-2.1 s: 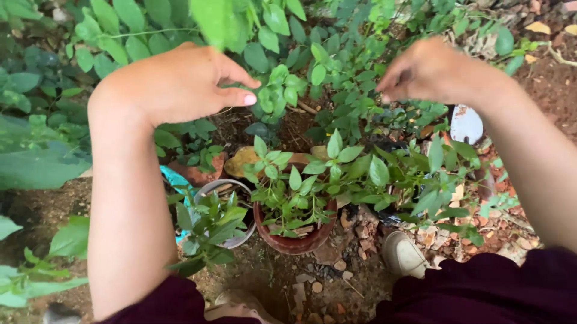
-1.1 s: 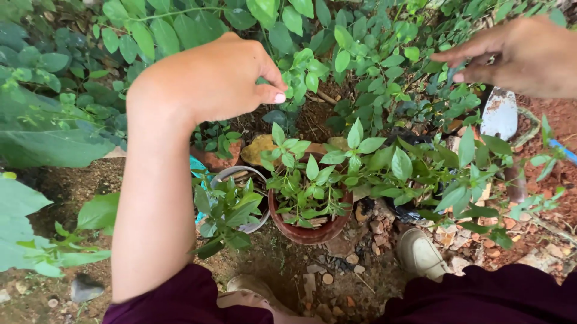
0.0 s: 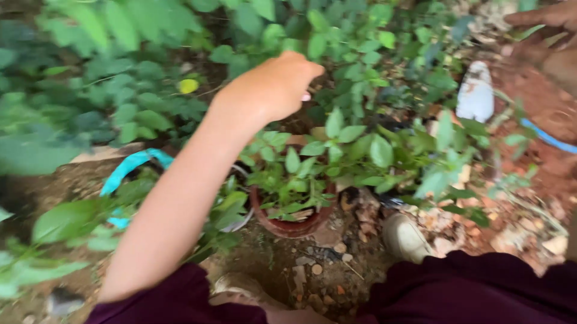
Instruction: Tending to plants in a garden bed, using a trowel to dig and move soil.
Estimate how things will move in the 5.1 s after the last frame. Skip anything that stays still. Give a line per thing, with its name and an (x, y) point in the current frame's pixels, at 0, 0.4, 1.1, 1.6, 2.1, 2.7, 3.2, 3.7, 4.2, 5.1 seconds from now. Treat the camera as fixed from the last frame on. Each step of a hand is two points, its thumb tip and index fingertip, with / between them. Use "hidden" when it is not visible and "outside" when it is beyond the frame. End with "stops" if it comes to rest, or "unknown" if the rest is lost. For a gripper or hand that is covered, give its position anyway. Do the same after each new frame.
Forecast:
metal trowel with wooden handle: (476, 103) (476, 103) outside (504, 31) outside (533, 5) outside outside outside (500, 17)
left hand: (303, 99)/(319, 73) (302, 112)/(320, 86) (304, 87)/(323, 61) (307, 90)/(317, 64) (317, 93)/(323, 61) (319, 99)/(323, 66) (320, 100)/(322, 64) (318, 100)/(320, 63) (314, 103)/(318, 65) (322, 99)/(324, 62)

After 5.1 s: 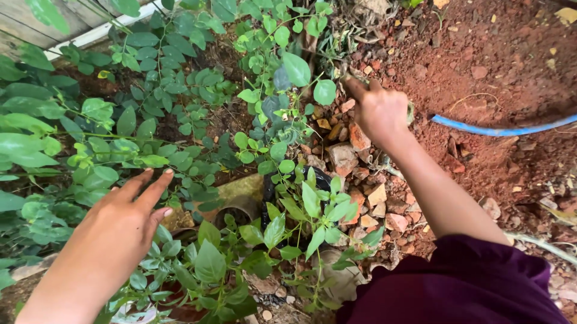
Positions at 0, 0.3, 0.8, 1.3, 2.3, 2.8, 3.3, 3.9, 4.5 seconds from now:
metal trowel with wooden handle: (343, 76) (373, 65) (388, 32) (394, 24) (386, 63) (434, 25) (381, 42) (382, 68) (356, 45)
clump of dried brown leaves: (371, 14) (378, 22) (375, 21) (373, 20) (358, 18) hidden hidden hidden hidden
left hand: (168, 212)/(167, 170) (167, 208)/(166, 167) (171, 210)/(171, 172) (175, 214)/(178, 171) (180, 214)/(181, 171) (181, 209)/(179, 169) (179, 209)/(181, 168) (177, 205)/(177, 162) (178, 202)/(177, 159)
right hand: (366, 100)/(351, 80) (386, 80)/(377, 63) (396, 65)/(405, 44) (397, 50)/(409, 40) (398, 89)/(386, 82) (441, 40)/(442, 19) (391, 92)/(393, 65) (400, 117)/(406, 95) (377, 83)/(373, 62)

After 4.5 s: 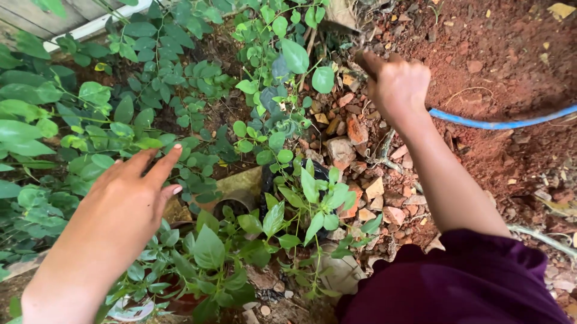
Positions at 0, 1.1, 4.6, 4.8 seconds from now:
metal trowel with wooden handle: (352, 38) (369, 5) (261, 280) outside
left hand: (176, 189)/(175, 147) (178, 196)/(178, 150) outside outside
right hand: (373, 75)/(368, 55) (378, 48)/(386, 22) (329, 310)/(310, 272) outside/(269, 306)

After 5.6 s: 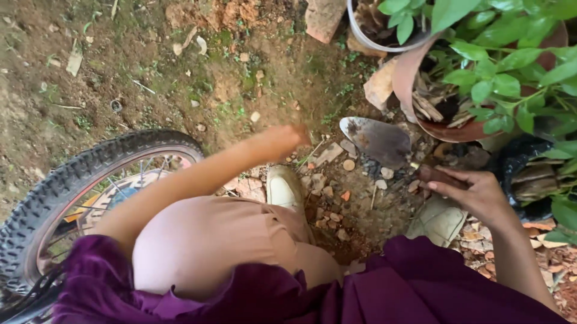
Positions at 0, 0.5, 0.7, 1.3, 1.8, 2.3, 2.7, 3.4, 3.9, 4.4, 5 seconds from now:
metal trowel with wooden handle: (389, 148) (387, 149) (386, 147) (391, 153) (396, 154) (396, 154) (397, 154) (401, 152) (394, 151) stops
left hand: (294, 146)/(310, 146) (306, 155)/(312, 150) (302, 150)/(309, 144) (327, 115)/(333, 104) (257, 103)/(259, 99) (243, 115)/(243, 112) (226, 116)/(223, 109) (247, 135)/(250, 133) (255, 137)/(259, 129) (310, 109)/(321, 96) (336, 89)/(352, 76)
right hand: (435, 189)/(438, 173) (430, 194)/(434, 180) (433, 193)/(438, 179) (432, 201)/(441, 186) (442, 199)/(451, 185) (441, 202)/(453, 188) (442, 202)/(453, 186) (448, 201)/(456, 187) (439, 198)/(451, 181) (433, 198)/(444, 185) (431, 202)/(435, 184)

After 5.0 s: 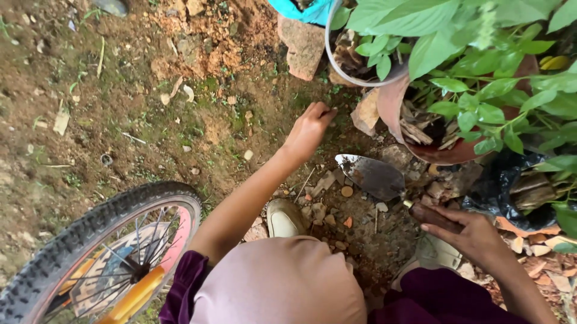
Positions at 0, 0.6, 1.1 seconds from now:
left hand: (319, 124)/(333, 111) (324, 115)/(342, 111) (321, 89)/(328, 73)

